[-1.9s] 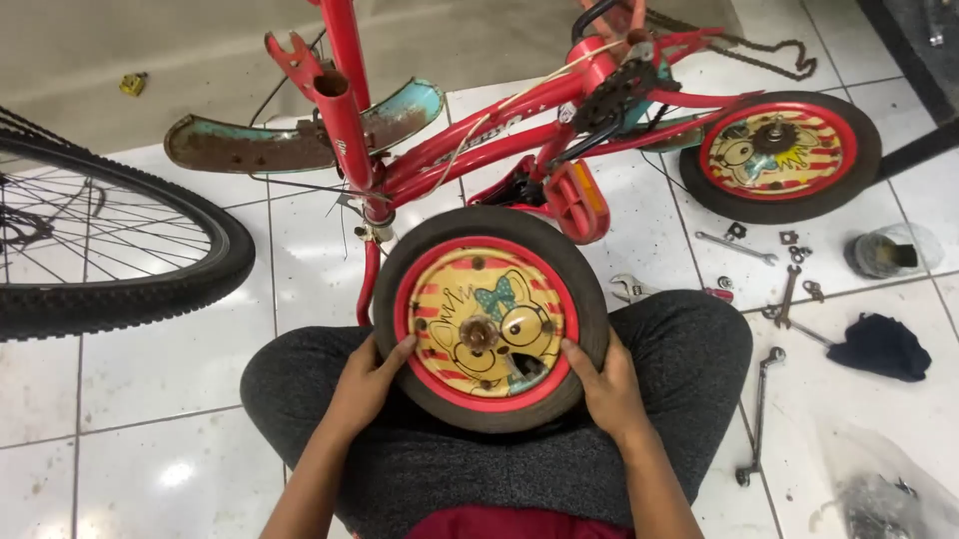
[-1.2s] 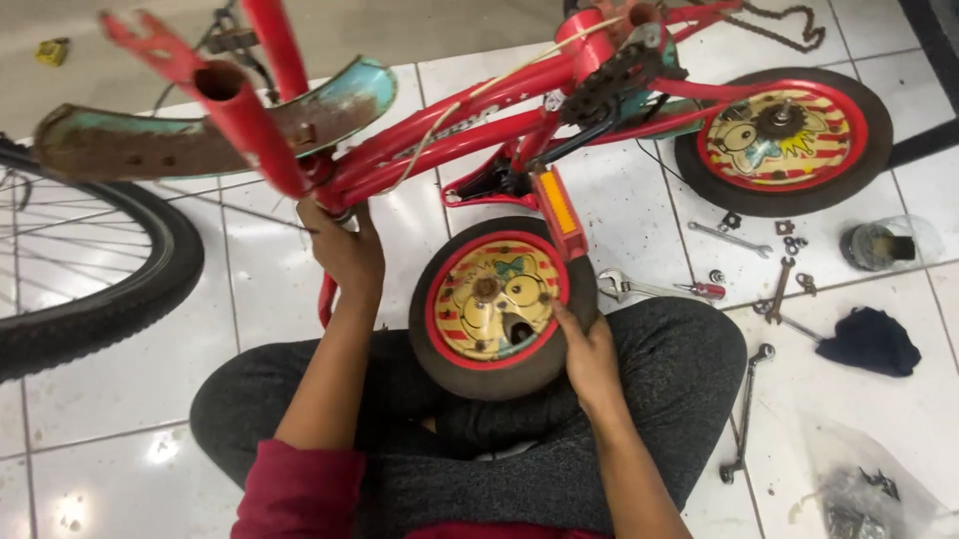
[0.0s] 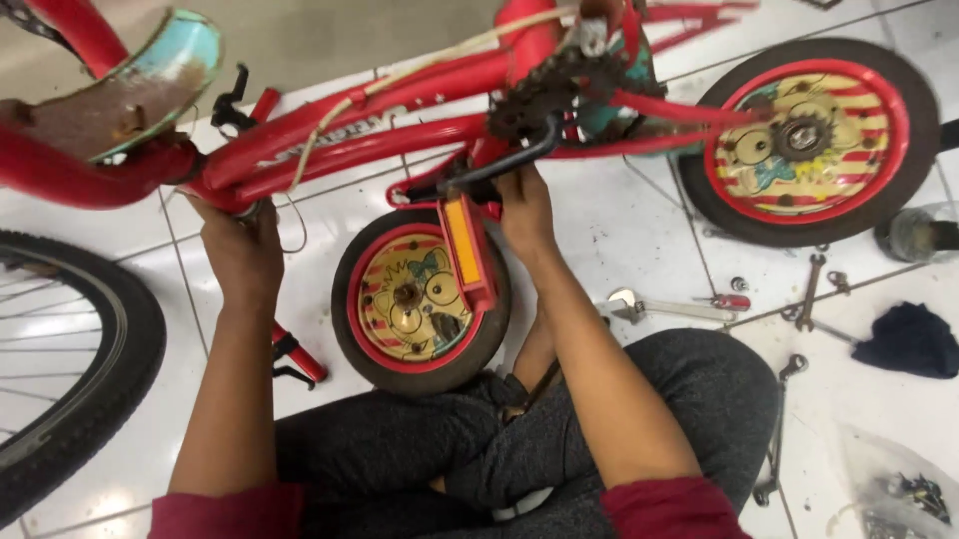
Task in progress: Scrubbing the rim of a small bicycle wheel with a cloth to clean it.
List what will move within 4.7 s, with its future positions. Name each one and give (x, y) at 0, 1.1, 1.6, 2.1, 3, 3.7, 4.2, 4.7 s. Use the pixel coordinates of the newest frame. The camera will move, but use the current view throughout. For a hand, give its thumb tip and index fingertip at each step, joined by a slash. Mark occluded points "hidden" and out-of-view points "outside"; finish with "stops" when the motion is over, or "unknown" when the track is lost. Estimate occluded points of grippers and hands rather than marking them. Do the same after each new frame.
small red wheel with cartoon cover: (418, 302) (404, 276) (429, 306) (416, 302) (432, 278) (380, 269) (376, 287) (393, 276)
red bicycle frame: (412, 112) (349, 123) stops
clear plastic cup: (920, 235) (920, 235) (920, 235) (920, 235) (920, 235) (920, 235) (884, 242) (742, 242)
yellow and dark scouring sponge: (938, 235) (938, 235) (938, 235) (938, 235) (938, 235) (938, 235) (881, 243) (748, 244)
black offset ring wrench: (542, 383) (542, 383) (548, 380) (552, 376) (588, 293) (565, 297) stops
left hand: (264, 201)/(196, 169) (318, 237)/(257, 223) (385, 304)/(358, 276) (376, 284)/(340, 278) (393, 273)/(352, 274) (325, 281)/(307, 286) (321, 304)/(306, 313) (336, 295)/(325, 293)
right hand: (499, 169)/(489, 163) (456, 248)/(482, 245) (495, 271)/(524, 261) (533, 402)/(519, 371) (572, 278)/(583, 277) (791, 276)/(849, 242) (857, 251)/(858, 253) (725, 274)/(731, 269)

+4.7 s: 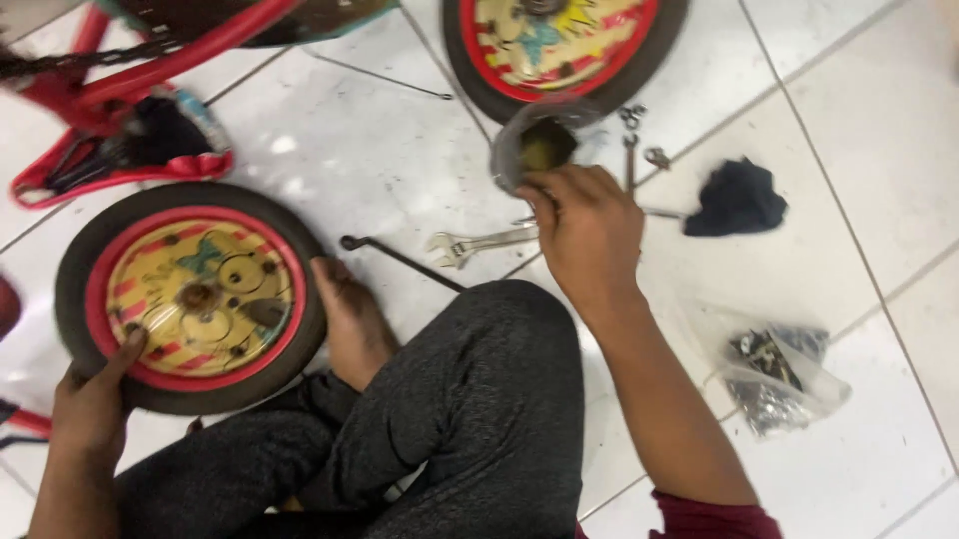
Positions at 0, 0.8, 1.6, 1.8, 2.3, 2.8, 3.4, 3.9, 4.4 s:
small red wheel with cartoon cover: (192, 296) (194, 301) (209, 288) (211, 288) (200, 280) (201, 288) (209, 284) stops
clear plastic cup: (542, 145) (391, 165) stops
dark navy cloth: (737, 199) (737, 199) (667, 206) (426, 245) (400, 299) (412, 299) stops
yellow and dark scouring sponge: (542, 147) (397, 177) (397, 177) (397, 177) (397, 177) (392, 152) (381, 157) (377, 173) (385, 156)
left hand: (127, 341)/(123, 340) (127, 349)/(120, 345) (149, 333)/(137, 332) (147, 337)/(135, 342) (154, 317)/(122, 333) (137, 328)/(113, 332) (149, 332)/(124, 325) stops
right hand: (527, 190)/(532, 182) (538, 205)/(530, 192) (681, 237)/(687, 208) (452, 281)/(446, 249) (405, 282)/(409, 272) (392, 175)/(416, 146) (382, 161)/(404, 139) (390, 157)/(376, 160) (383, 167)/(392, 148)

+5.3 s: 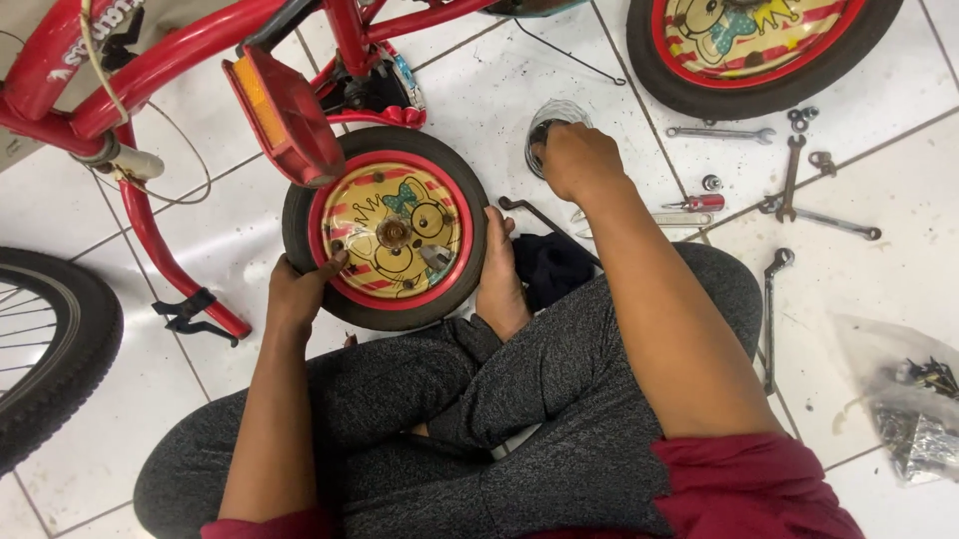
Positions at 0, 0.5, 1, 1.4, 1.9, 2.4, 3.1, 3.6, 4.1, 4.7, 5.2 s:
right hand: (546, 148)/(562, 151) (551, 134)/(560, 165) (551, 127)/(561, 162) (548, 125)/(556, 158) (547, 129)/(556, 152) (540, 151)/(560, 153) (535, 130)/(557, 141) (546, 114)/(553, 153) (549, 114)/(554, 154) (545, 132)/(555, 142) (550, 125)/(572, 153)

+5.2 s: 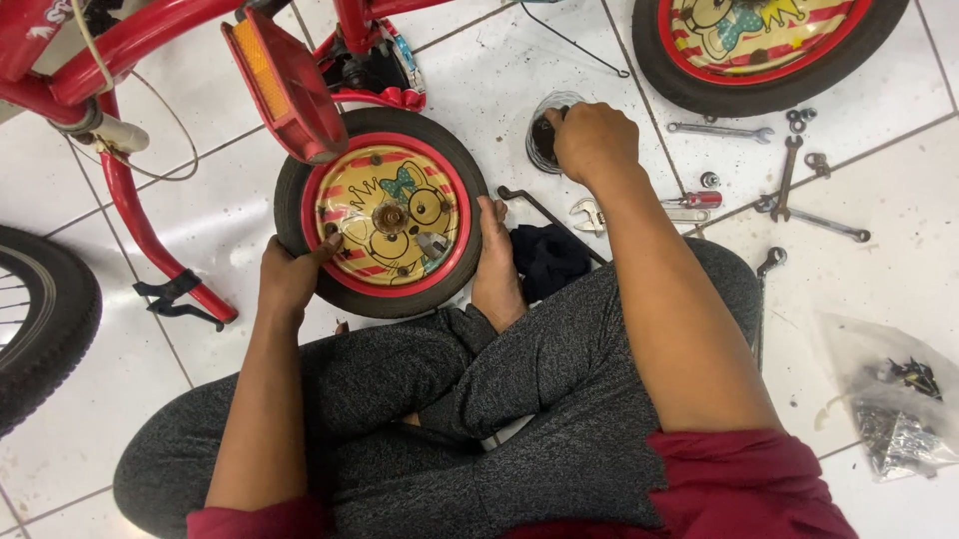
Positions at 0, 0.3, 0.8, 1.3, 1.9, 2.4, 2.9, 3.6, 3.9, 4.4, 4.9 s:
yellow and dark scouring sponge: (554, 123) (551, 128) (566, 130) (571, 110) (572, 107) (567, 112) (573, 115) (585, 110) (575, 113) (568, 116) (466, 176)
left hand: (346, 237)/(312, 245) (347, 238)/(313, 245) (337, 240)/(309, 243) (340, 240)/(313, 242) (338, 238)/(309, 240) (338, 239)/(313, 242) (339, 241)/(313, 243) (351, 243)/(320, 249) (354, 246)/(318, 248) (341, 249)/(318, 245) (364, 271)/(329, 273)
right hand: (557, 113)/(578, 142) (562, 116)/(574, 149) (561, 130)/(573, 135) (572, 91)/(569, 106) (566, 105)/(585, 133) (571, 110)/(579, 131) (564, 117)/(583, 124) (571, 141)/(594, 110) (553, 128)/(583, 123) (558, 125)/(579, 100) (471, 189)/(455, 162)

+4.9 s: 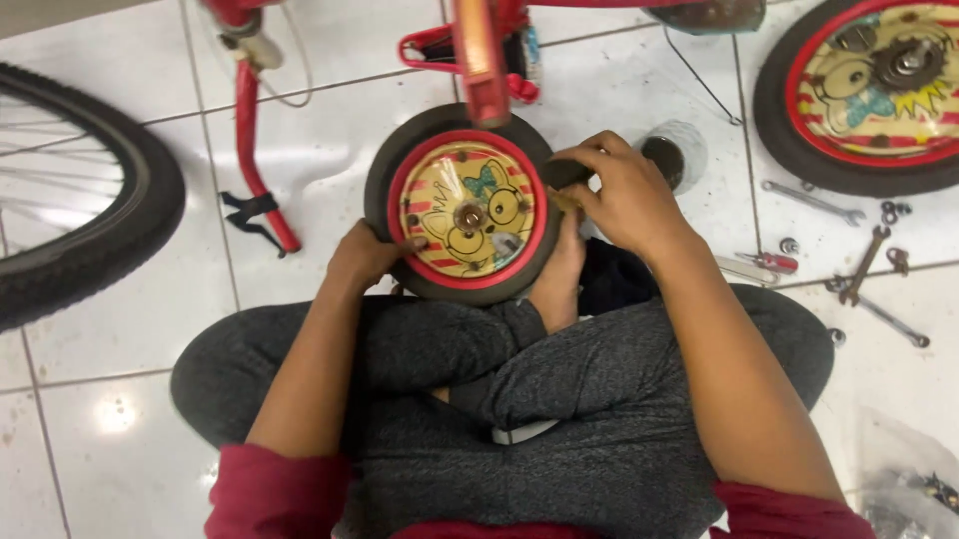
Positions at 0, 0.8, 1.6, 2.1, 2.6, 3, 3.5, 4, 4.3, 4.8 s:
yellow and dark scouring sponge: (566, 178) (421, 160) (413, 232) (429, 161) (407, 229) (409, 158) (406, 236) (419, 188) (412, 234) (427, 157)
left hand: (427, 243)/(389, 236) (423, 244)/(357, 175) (404, 226)/(372, 173) (404, 234)/(370, 172) (391, 235)/(368, 176) (384, 237)/(363, 177) (383, 235)/(363, 179) (393, 237)/(366, 179) (394, 240)/(368, 177) (402, 233)/(367, 178)
right hand: (568, 192)/(559, 162) (411, 162)/(429, 146) (434, 239)/(403, 232) (442, 189)/(421, 149) (419, 247)/(391, 209) (404, 174)/(412, 144) (418, 256)/(399, 230) (430, 212)/(408, 180) (439, 242)/(400, 226) (441, 179)/(415, 146)

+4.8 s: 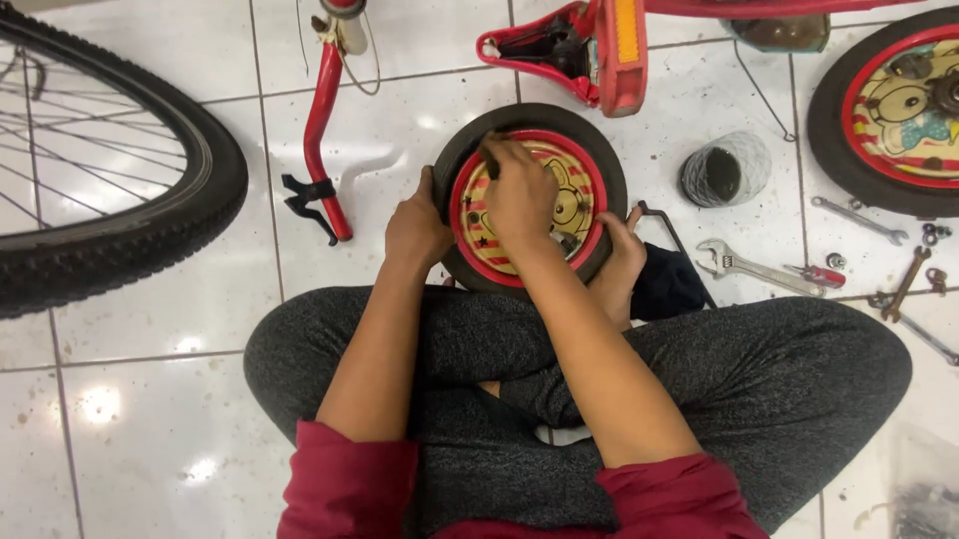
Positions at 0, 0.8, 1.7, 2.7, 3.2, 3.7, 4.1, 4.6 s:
yellow and dark scouring sponge: (493, 156) (533, 142) (604, 180) (495, 188) (559, 162) (487, 263) (483, 228) (522, 258)
right hand: (503, 178)/(483, 144) (543, 161)/(516, 152) (598, 198)/(604, 157) (501, 212)/(483, 197) (570, 201)/(556, 139) (491, 280)/(486, 271) (487, 252)/(467, 238) (531, 265)/(505, 268)

